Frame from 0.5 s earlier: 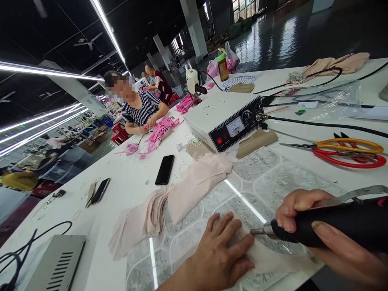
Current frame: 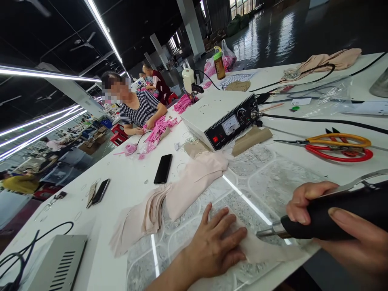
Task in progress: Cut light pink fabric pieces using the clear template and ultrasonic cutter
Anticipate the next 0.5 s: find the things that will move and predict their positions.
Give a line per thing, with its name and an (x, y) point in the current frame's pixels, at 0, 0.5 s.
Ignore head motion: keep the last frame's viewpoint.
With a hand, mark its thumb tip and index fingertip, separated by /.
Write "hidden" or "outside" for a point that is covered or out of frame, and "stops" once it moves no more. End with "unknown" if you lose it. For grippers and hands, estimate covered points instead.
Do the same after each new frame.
left hand: (245, 258)/(245, 232) (261, 273)/(257, 246)

